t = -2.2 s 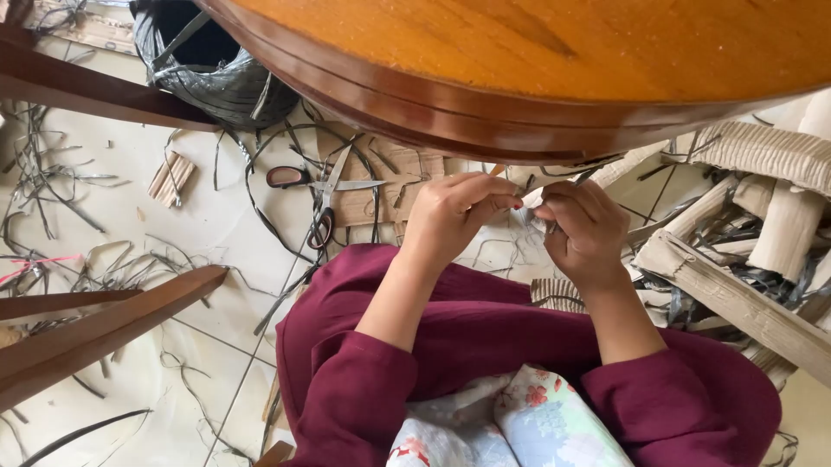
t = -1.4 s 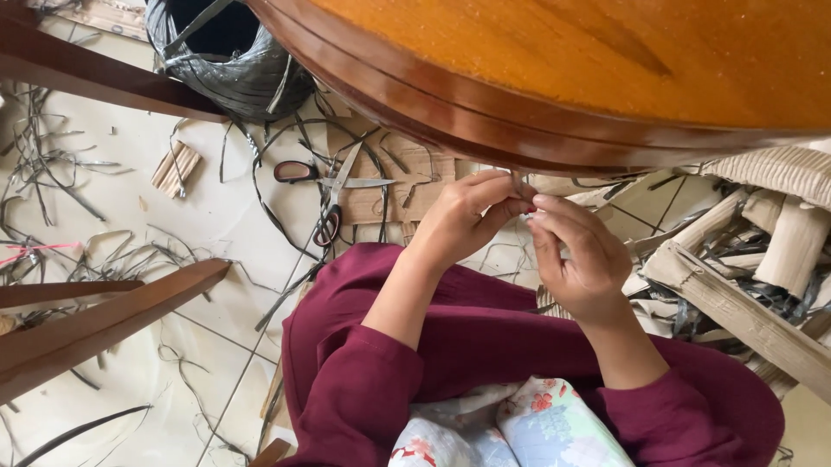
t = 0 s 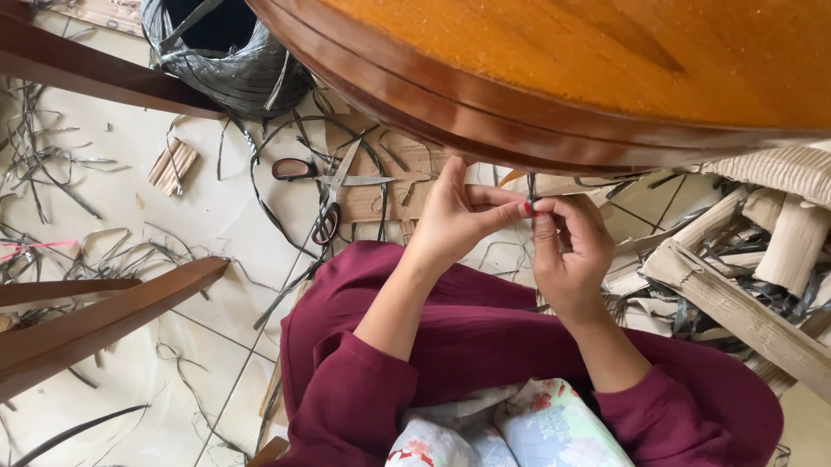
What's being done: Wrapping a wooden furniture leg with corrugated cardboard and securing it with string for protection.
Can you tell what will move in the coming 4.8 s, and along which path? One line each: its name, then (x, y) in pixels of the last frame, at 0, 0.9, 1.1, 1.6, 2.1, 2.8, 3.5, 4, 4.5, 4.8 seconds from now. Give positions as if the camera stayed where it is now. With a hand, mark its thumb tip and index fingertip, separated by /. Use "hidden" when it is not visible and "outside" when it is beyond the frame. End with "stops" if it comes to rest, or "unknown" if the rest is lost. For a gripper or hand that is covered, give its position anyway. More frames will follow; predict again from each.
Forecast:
dark plastic string piece: (531, 192) (533, 211) (521, 218) (521, 218) (521, 218) (521, 218) (521, 218) hidden hidden hidden
dark plastic string piece: hidden hidden hidden hidden hidden (334, 243) (532, 238) (544, 256) (669, 209) (670, 187)
left hand: (521, 210)/(492, 158) (512, 171)/(494, 148) (493, 256)/(474, 233) (491, 295)/(495, 290) (513, 330)/(518, 320) (560, 343)/(563, 344) (520, 315)/(518, 317) (516, 241)/(513, 247) (484, 206)/(477, 194) (534, 177)/(545, 163)
right hand: (544, 205)/(536, 211) (593, 230)/(599, 236) (559, 261)/(549, 244) (553, 280)/(549, 260) (508, 288)/(499, 270) (347, 228)/(323, 231) (536, 264)/(536, 265) (560, 269)/(561, 266) (689, 213)/(686, 204) (680, 190)/(679, 192)

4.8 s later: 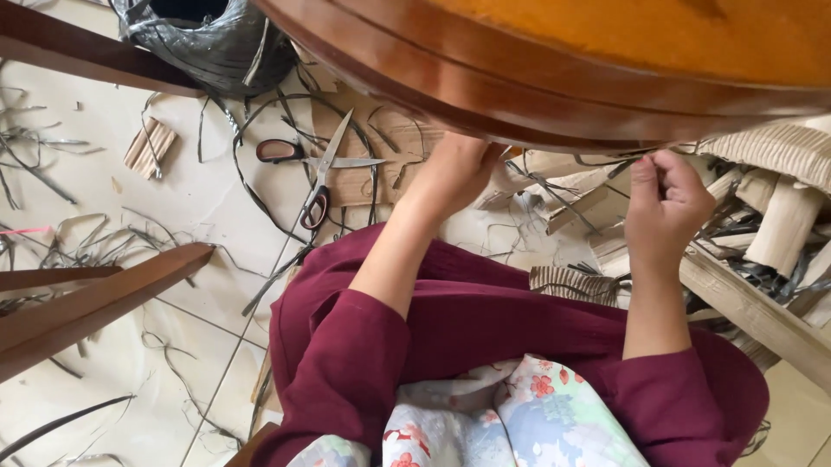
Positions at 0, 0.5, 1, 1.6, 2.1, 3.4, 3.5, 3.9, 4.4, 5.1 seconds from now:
dark plastic string piece: (626, 156) (570, 156) (543, 189) (515, 216) (531, 194) (514, 207) (512, 208) (513, 211) (504, 207) (493, 209)
left hand: (496, 150)/(506, 136) (489, 157)/(504, 151) (474, 208)/(471, 207) (507, 218)/(522, 214) (511, 213)/(514, 202) (500, 226)/(508, 166) (499, 226)/(505, 167) (510, 232)/(510, 220) (500, 215)/(500, 219) (465, 149)/(475, 170)
right hand: (638, 160)/(637, 162) (567, 162)/(571, 180) (538, 194)/(537, 191) (509, 228)/(512, 230) (600, 190)/(599, 189) (511, 208)/(512, 209) (512, 212)/(506, 222) (516, 222)/(508, 231) (516, 222)/(509, 224) (518, 233)/(501, 248)

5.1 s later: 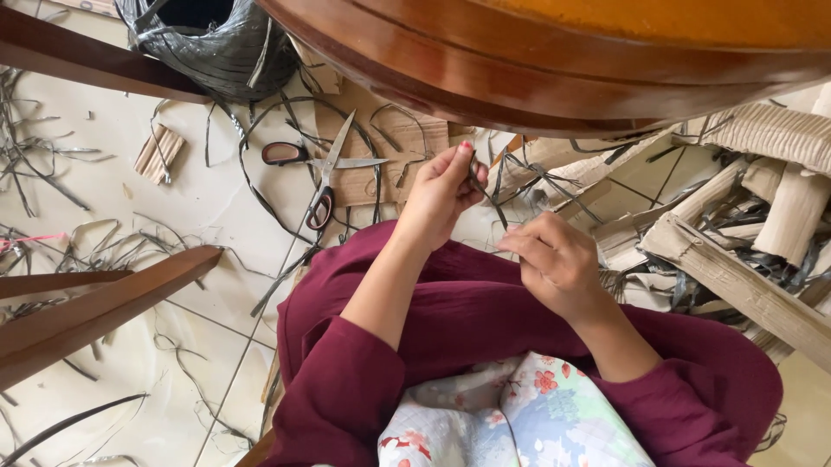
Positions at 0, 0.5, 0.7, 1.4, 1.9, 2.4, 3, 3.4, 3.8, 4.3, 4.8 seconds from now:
dark plastic string piece: (493, 204) (519, 175) (519, 177) (525, 181) (524, 185) (518, 195) (513, 178) (506, 175) (503, 171) (506, 177) (506, 179)
left hand: (465, 143)/(475, 165) (426, 99)/(438, 125) (462, 127)/(458, 159) (481, 140)/(488, 162) (495, 160)/(501, 195) (504, 200)/(516, 187) (506, 187)/(509, 175) (489, 161)/(496, 157) (486, 201)/(478, 125) (494, 191)/(443, 122) (494, 184)/(473, 146)
right hand: (519, 228)/(502, 243) (587, 198)/(563, 215) (573, 196)/(554, 189) (556, 226)/(557, 233) (538, 231)/(535, 249) (523, 220)/(512, 232) (513, 194)/(507, 190) (511, 192)/(505, 197) (511, 186)/(517, 192) (506, 186)/(507, 187) (505, 194)/(508, 188)

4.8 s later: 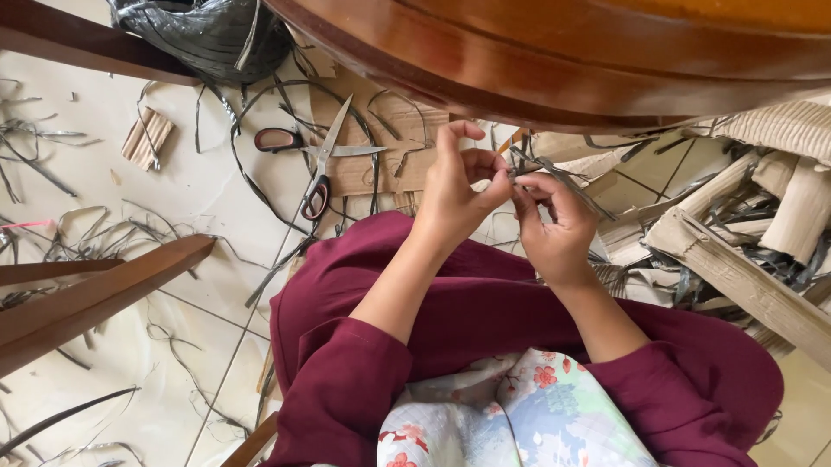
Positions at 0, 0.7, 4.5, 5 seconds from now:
dark plastic string piece: hidden hidden (683, 330) (720, 297)
right hand: (512, 184)/(516, 177) (522, 178)/(520, 180) (692, 350)/(687, 345) (717, 322)/(695, 318)

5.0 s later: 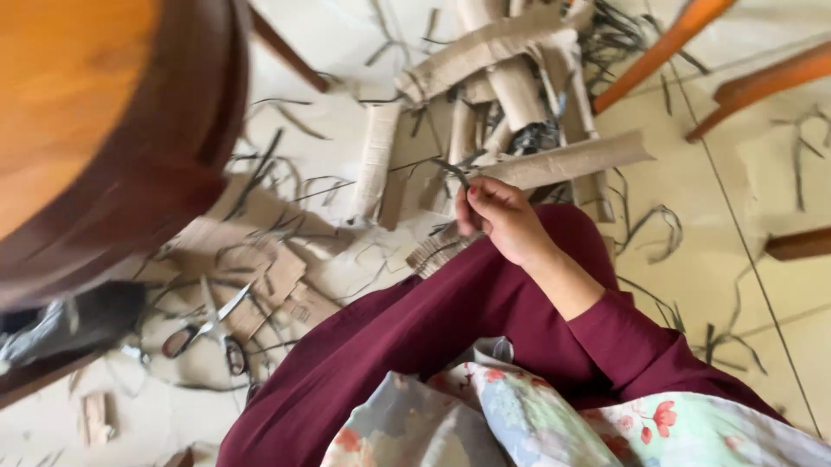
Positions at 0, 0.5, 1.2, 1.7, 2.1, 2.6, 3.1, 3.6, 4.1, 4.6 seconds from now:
dark plastic string piece: (454, 173) (334, 182) (303, 225) (299, 246) (294, 253) (298, 270) (304, 237) (305, 231) (304, 228) (320, 245)
right hand: (471, 189)/(458, 199) (349, 193)/(335, 177) (301, 204)/(320, 216) (309, 253)/(315, 254) (313, 261)/(316, 260) (314, 298)/(322, 296) (316, 266)/(319, 271) (313, 245)/(299, 236) (314, 233)/(311, 237) (323, 252)/(316, 246)

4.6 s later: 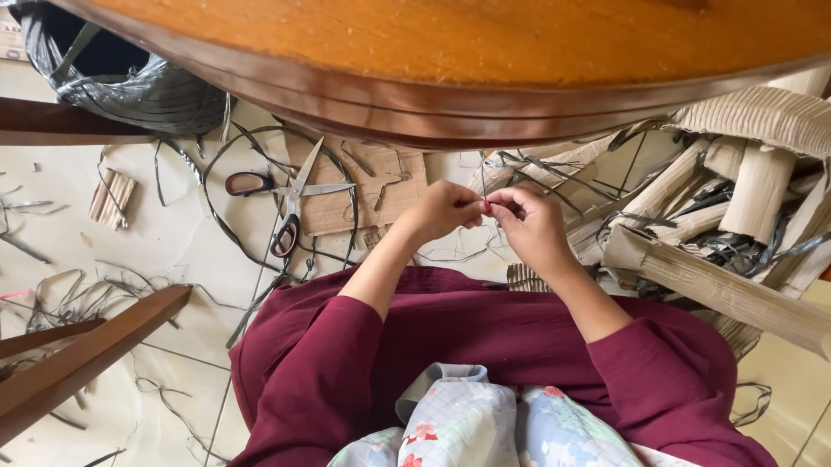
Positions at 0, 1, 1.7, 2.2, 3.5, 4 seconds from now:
dark plastic string piece: (484, 195) (498, 177) (498, 186) (493, 188) (495, 175) (493, 171)
left hand: (481, 207)/(483, 215) (481, 164)/(477, 178) (489, 184)/(487, 184) (494, 189)/(490, 185) (485, 184)/(479, 183) (487, 183)/(481, 180)
right hand: (490, 206)/(488, 196) (515, 198)/(514, 190) (507, 207)/(504, 196) (502, 186)/(502, 185) (494, 186)/(501, 175) (498, 181)/(511, 177)

